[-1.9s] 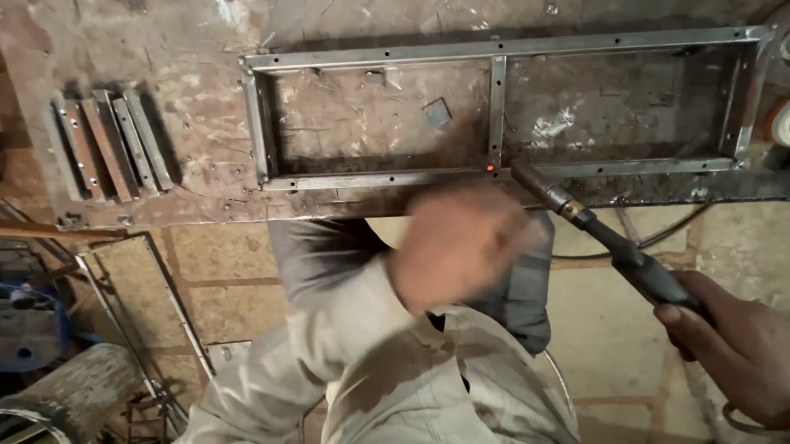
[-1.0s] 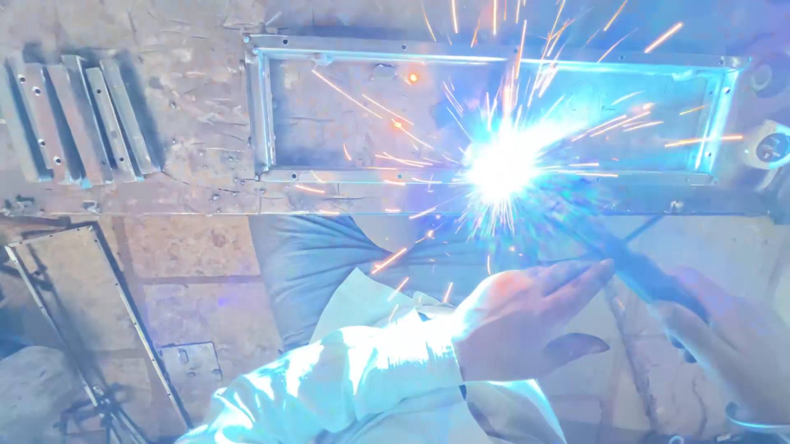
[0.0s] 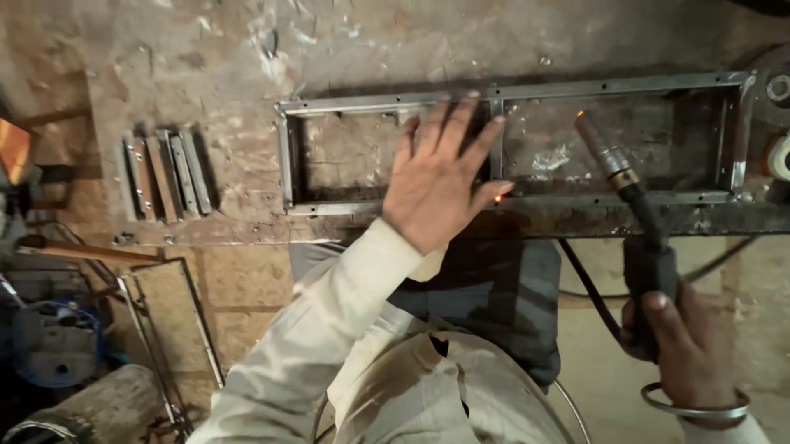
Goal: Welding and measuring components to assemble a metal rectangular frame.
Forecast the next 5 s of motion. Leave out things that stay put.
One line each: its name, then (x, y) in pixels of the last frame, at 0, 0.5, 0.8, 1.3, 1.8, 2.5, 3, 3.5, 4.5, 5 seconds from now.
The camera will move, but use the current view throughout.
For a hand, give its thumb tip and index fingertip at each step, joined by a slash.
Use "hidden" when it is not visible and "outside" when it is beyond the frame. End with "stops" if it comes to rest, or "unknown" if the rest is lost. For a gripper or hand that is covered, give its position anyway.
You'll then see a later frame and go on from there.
black welding torch: (649, 241) (641, 238) (603, 217) (583, 202) (631, 208) (654, 197) (641, 205) (610, 186) (617, 185) (631, 177)
left hand: (507, 182)/(492, 119) (535, 161)/(516, 107) (517, 146)/(473, 158) (516, 144)/(473, 156) (529, 152)/(502, 88) (471, 153)/(511, 105) (487, 165)/(495, 129) (608, 311)/(586, 229) (604, 315)/(584, 220) (609, 309)/(589, 219)
right hand: (656, 287)/(642, 296) (646, 291)/(635, 288) (598, 264)/(611, 237) (584, 245)/(598, 233) (631, 253)/(615, 255) (655, 250)/(633, 248) (649, 247)/(631, 249) (633, 229)/(634, 251) (631, 227)/(616, 209) (639, 219)/(644, 246)

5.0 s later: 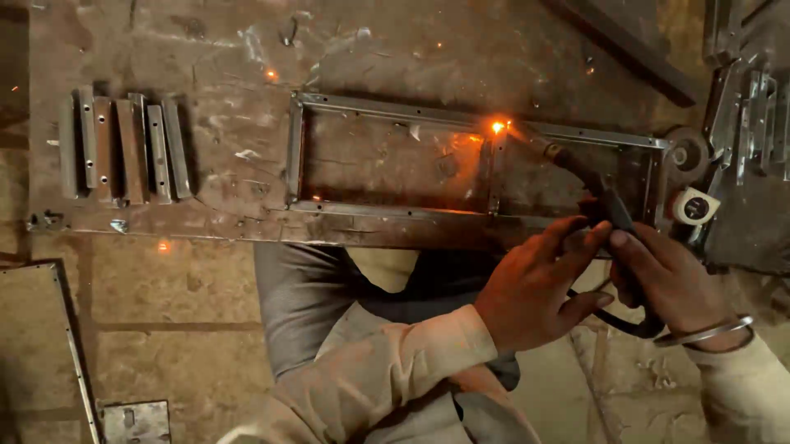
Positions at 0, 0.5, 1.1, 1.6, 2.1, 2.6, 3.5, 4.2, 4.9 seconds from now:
black welding torch: (605, 197) (597, 196) (615, 188) (607, 187) (612, 185) (600, 191) (606, 246) (597, 261) (590, 256)
left hand: (608, 301)/(600, 223) (609, 300)/(598, 222) (622, 290)/(619, 218) (616, 293)/(613, 210) (620, 292)/(619, 210) (621, 291)/(611, 212) (605, 340)/(616, 262) (588, 353)/(602, 278) (581, 351)/(602, 274)
right hand: (612, 232)/(607, 255) (614, 228)/(608, 249) (636, 227)/(612, 229) (630, 229)/(611, 227) (631, 224)/(619, 238) (623, 222)/(611, 235) (635, 289)/(622, 288) (623, 300)/(622, 299) (621, 295)/(613, 283)

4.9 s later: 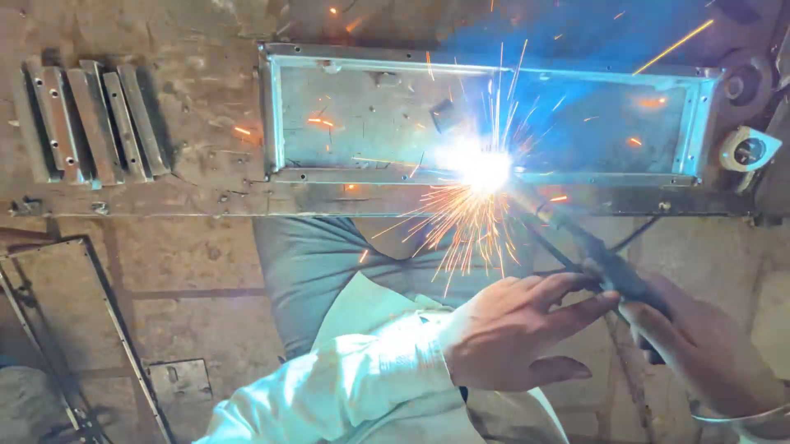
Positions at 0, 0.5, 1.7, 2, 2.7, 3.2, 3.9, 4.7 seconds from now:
black welding torch: (602, 259) (617, 256) (622, 258) (624, 259) (614, 265) (733, 350) (729, 364) (703, 313)
left hand: (579, 377)/(611, 296) (591, 384)/(631, 295) (590, 380)/(625, 295) (597, 383)/(636, 295) (591, 377)/(626, 292) (557, 335)/(571, 270) (568, 305)/(575, 255) (707, 407)/(764, 341)
right hand: (633, 306)/(626, 289) (647, 304)/(644, 298) (649, 304)/(639, 293) (646, 301)/(639, 298) (631, 301)/(624, 297) (723, 361)/(684, 340) (718, 375)/(688, 362) (706, 352)/(686, 351)

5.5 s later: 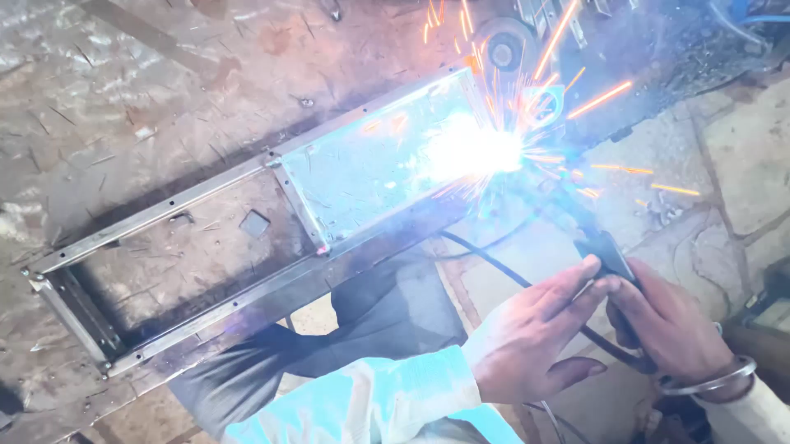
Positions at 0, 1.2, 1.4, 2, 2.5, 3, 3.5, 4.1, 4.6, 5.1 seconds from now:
black welding torch: (599, 243) (595, 219) (599, 223) (600, 222) (613, 232) (580, 214) (573, 201) (573, 206) (474, 243) (196, 361)
left hand: (598, 375)/(601, 286) (602, 353)/(602, 258) (603, 358)/(599, 267) (602, 367)/(603, 272) (612, 373)/(613, 281) (601, 345)/(578, 253) (596, 334)/(574, 239) (594, 333)/(561, 239) (425, 441)/(420, 360) outside/(208, 427)
right hand: (613, 278)/(605, 279) (614, 254)/(606, 249) (614, 261)/(603, 262) (617, 261)/(605, 265) (629, 271)/(611, 270) (594, 248)/(584, 257) (591, 237)/(589, 251) (578, 233)/(583, 244) (492, 285)/(499, 275) (219, 393)/(249, 365)

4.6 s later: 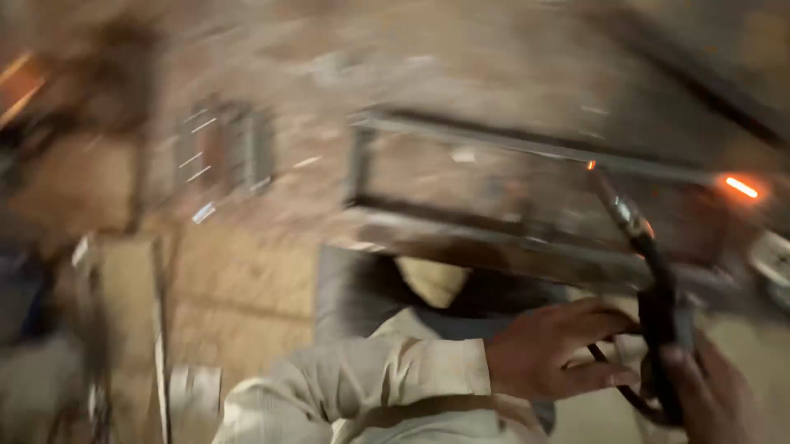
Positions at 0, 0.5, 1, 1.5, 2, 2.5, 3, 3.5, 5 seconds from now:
black welding torch: (662, 296) (318, 241) (283, 232) (293, 233) (378, 216) (765, 364) outside (748, 420) hidden
rectangular steel frame with crossbar: (531, 197) (531, 197) (531, 197) (531, 197) (531, 197) (531, 197) (531, 197) (531, 197) (536, 220)
left hand: (620, 377)/(631, 327) (433, 318)/(422, 249) (420, 320)/(410, 247) (427, 324)/(413, 242) (422, 328)/(419, 251) (450, 308)/(457, 269) (445, 275)/(450, 254) (479, 262)/(470, 231) (362, 173)/(327, 172)
right hand: (660, 334)/(652, 336) (443, 234)/(448, 237) (433, 229)/(441, 229) (442, 229)/(456, 235) (504, 219)/(503, 239) (748, 389)/(710, 375) outside/(664, 442) (714, 400)/(694, 395) (690, 250)/(701, 260)

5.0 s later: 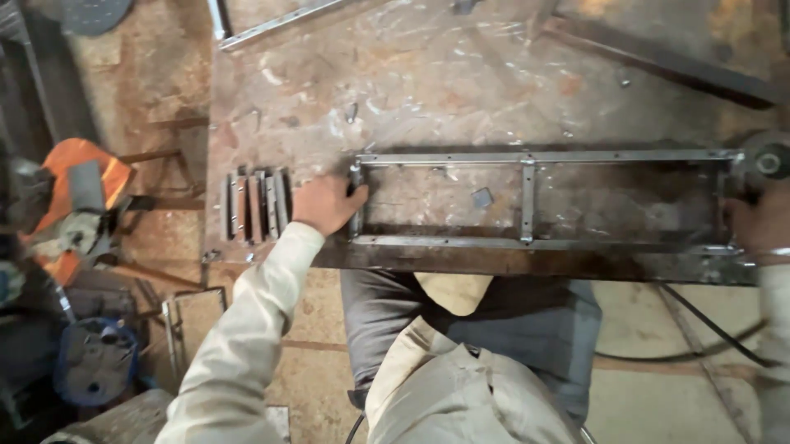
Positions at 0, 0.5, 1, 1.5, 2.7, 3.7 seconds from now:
rectangular steel frame with crossbar: (528, 200) (512, 197) (525, 209) (541, 198) (503, 229) (530, 225)
white tape measure: (776, 223) (776, 223) (776, 223) (776, 223) hidden (783, 257)
left hand: (367, 190)/(344, 199) (356, 185)/(329, 191) (351, 172)/(323, 183) (349, 156)/(335, 182) (346, 236)/(336, 235) (439, 286)/(438, 272)
right hand: (719, 199)/(739, 207) (406, 264)/(409, 235) (400, 249)/(409, 229) (573, 255)/(595, 243) (578, 193)/(586, 174) (750, 279)/outside

